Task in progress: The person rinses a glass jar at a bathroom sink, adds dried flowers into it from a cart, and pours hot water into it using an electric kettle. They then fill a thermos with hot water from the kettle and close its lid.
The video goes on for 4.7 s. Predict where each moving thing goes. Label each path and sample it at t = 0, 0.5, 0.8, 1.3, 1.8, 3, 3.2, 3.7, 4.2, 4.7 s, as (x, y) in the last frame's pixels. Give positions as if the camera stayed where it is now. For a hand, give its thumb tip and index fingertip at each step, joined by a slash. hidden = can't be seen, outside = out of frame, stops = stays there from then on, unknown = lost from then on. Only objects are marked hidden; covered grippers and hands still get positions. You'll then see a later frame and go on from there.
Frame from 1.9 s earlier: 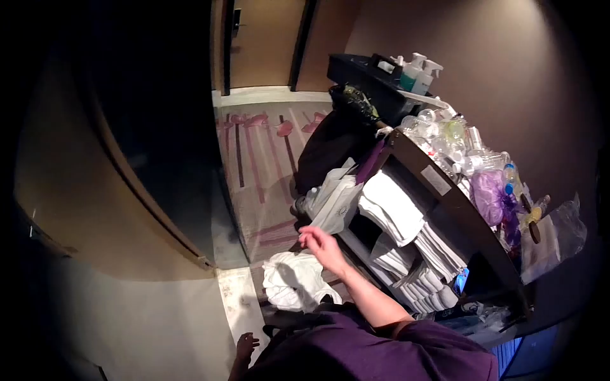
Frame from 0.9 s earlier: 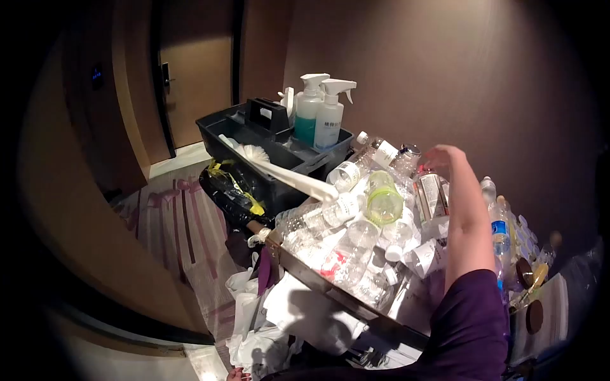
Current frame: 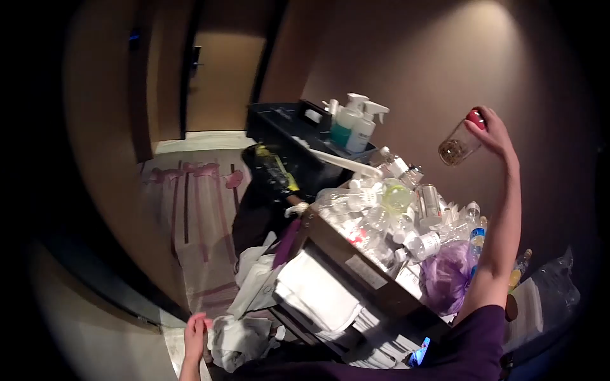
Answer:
clear glass jar: (459, 146) (99, 378) hidden hidden hidden hidden hidden hidden hidden hidden
left hand: (199, 319)/(204, 316) outside/(90, 360) unknown

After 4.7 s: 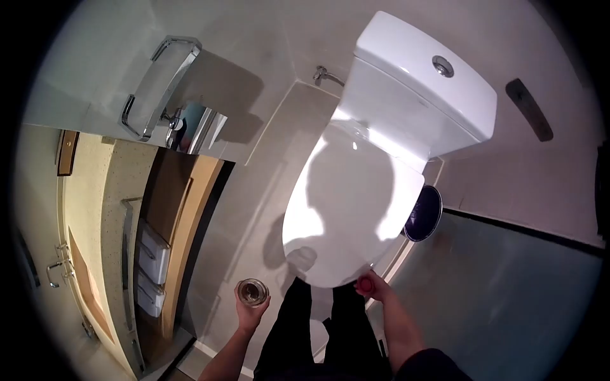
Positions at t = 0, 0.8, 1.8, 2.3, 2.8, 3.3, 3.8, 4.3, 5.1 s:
clear glass jar: (252, 292) (339, 251) (338, 251) (319, 273) (119, 324) (78, 292) (72, 280) (74, 276) (76, 275)
pink jar lid: (365, 285) (515, 125) hidden hidden (533, 173) (56, 256) hidden hidden hidden
white toilet lid: (348, 210) (423, 104) (419, 118) stops
left hand: (269, 299)/(246, 281) (343, 244)/(343, 259) (346, 256)/(340, 250) (326, 295)/(308, 264) (131, 331)/(113, 316) (81, 293)/(79, 295) (75, 281)/(74, 282) (76, 278)/(74, 278) (79, 276)/(77, 277)
right hand: (364, 273)/(359, 276) (503, 123)/(501, 117) (484, 90)/(481, 84) (486, 85)/(482, 80) (541, 151)/(543, 134) (56, 259)/(57, 255) (60, 251)/(60, 244) stops

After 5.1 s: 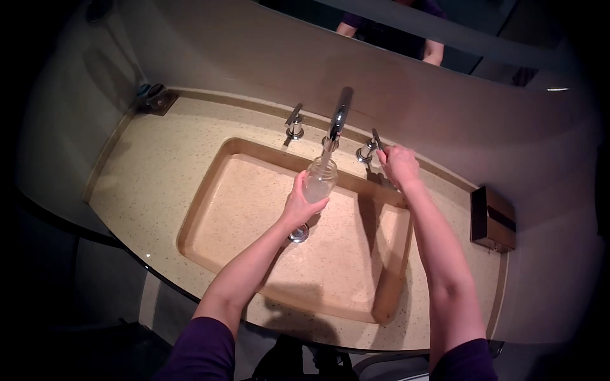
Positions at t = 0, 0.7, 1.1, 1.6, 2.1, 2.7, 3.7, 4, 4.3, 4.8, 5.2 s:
clear glass jar: (319, 180) (398, 323) outside outside outside outside (55, 309) (38, 265) (33, 226) (45, 160) (70, 112)
pink jar lid: hidden (490, 363) outside outside outside outside (62, 293) (49, 252) (41, 226) (52, 157) (76, 115)
chrome faucet handle: (370, 148) (446, 209) hidden hidden hidden hidden hidden hidden hidden hidden hidden
left hand: (327, 200)/(306, 171) (394, 347)/(403, 304) outside outside outside outside (58, 311)/(54, 304) (41, 266)/(39, 263) (34, 229)/(34, 223) (45, 165)/(47, 158) (69, 117)/(72, 112)
right hand: (377, 154)/(384, 156) (487, 354)/(475, 351) outside outside outside outside (59, 284)/(63, 289) (47, 253)/(51, 249) (41, 229)/(45, 222) (51, 158)/(54, 157) (76, 116)/(80, 117)

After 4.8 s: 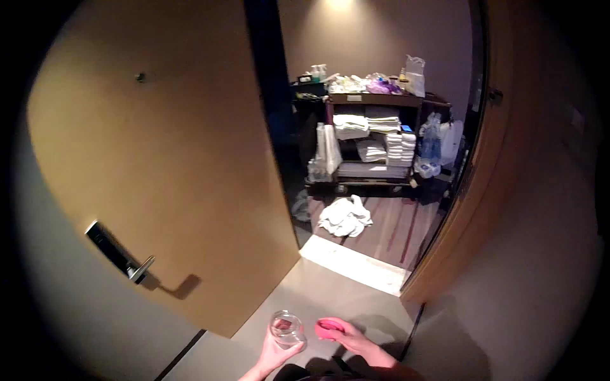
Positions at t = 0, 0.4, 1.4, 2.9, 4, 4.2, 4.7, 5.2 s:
clear glass jar: (286, 330) (312, 226) (361, 103) (366, 88) stops
pink jar lid: (330, 329) (363, 252) (407, 143) (388, 91) stops
left hand: (303, 346)/(286, 320) (322, 235)/(313, 223) (368, 105)/(362, 100) (370, 89)/(361, 80) (317, 128)/(316, 130) (316, 127)/(315, 129) (326, 127)/(325, 129) (328, 128)/(326, 130)
right hand: (327, 332)/(320, 322) (358, 243)/(356, 246) (403, 137)/(406, 138) (385, 90)/(388, 85) (332, 112)/(329, 112) (326, 133)/(323, 136) (324, 151)/(323, 150) (327, 150)/(325, 148)

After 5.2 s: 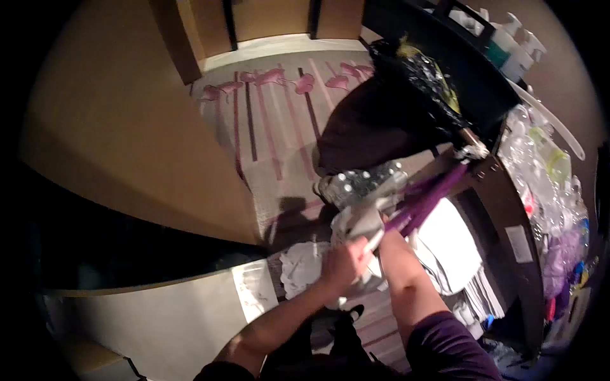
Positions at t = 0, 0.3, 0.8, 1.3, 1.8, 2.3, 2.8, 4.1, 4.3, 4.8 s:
white bag with purple handles: (362, 224) (379, 221) (380, 233) stops
clear container of dried flowers: hidden (399, 233) (442, 318) (448, 366) (454, 377) (459, 372) (443, 377) (466, 349) (471, 336) (441, 355)
clear plastic container lid: hidden (383, 245) (441, 332) (459, 373) outside (469, 379) outside (477, 356) (483, 344) (457, 366)
left hand: (369, 252)/(360, 254) (367, 231)/(360, 220) (426, 335)/(444, 287) (426, 376)/(453, 342) outside/(455, 364) outside/(451, 368) outside/(446, 377) (462, 349)/(482, 319) (476, 329)/(474, 314) (450, 329)/(445, 350)
right hand: (355, 230)/(367, 210) (394, 247)/(425, 214) (435, 330)/(470, 293) (443, 379)/(473, 355) outside/(475, 368) outside/(483, 362) outside/(466, 371) (473, 356)/(485, 337) (479, 344)/(495, 326) (444, 376)/(467, 353)

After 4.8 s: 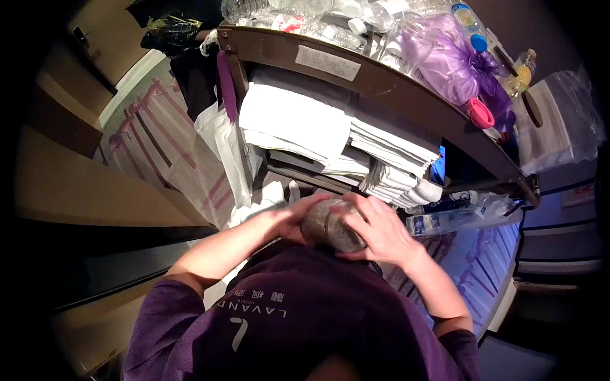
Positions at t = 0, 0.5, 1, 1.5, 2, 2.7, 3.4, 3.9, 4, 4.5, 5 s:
clear container of dried flowers: (326, 224) (328, 208) (350, 197) (363, 174) (348, 164) (387, 163) (388, 143) (397, 112) (400, 100) (389, 106) (372, 106)
clear plastic container lid: (347, 229) (352, 211) (390, 177) (398, 163) hidden hidden hidden hidden hidden (449, 17) (443, 18)
pinch of dried flowers: hidden hidden hidden hidden hidden hidden (417, 135) (460, 65) (462, 48) (423, 16) hidden
left hand: (329, 193)/(344, 218) (326, 173)/(341, 198) (335, 171)/(358, 187) (330, 145)/(364, 158) (327, 143)/(357, 153) (367, 143)/(397, 157) (363, 120)/(400, 128) (361, 90)/(397, 100) (363, 78)/(401, 88) (350, 87)/(385, 94) (333, 89)/(373, 94)
right hand: (347, 249)/(338, 206) (356, 240)/(343, 192) (413, 182)/(385, 146) (398, 157)/(393, 138) (384, 183)/(390, 164) (415, 179)/(422, 163) (422, 143)/(426, 133) (464, 78)/(463, 68) (468, 56)/(465, 48) (432, 20)/(433, 16) (434, 22)/(435, 19)

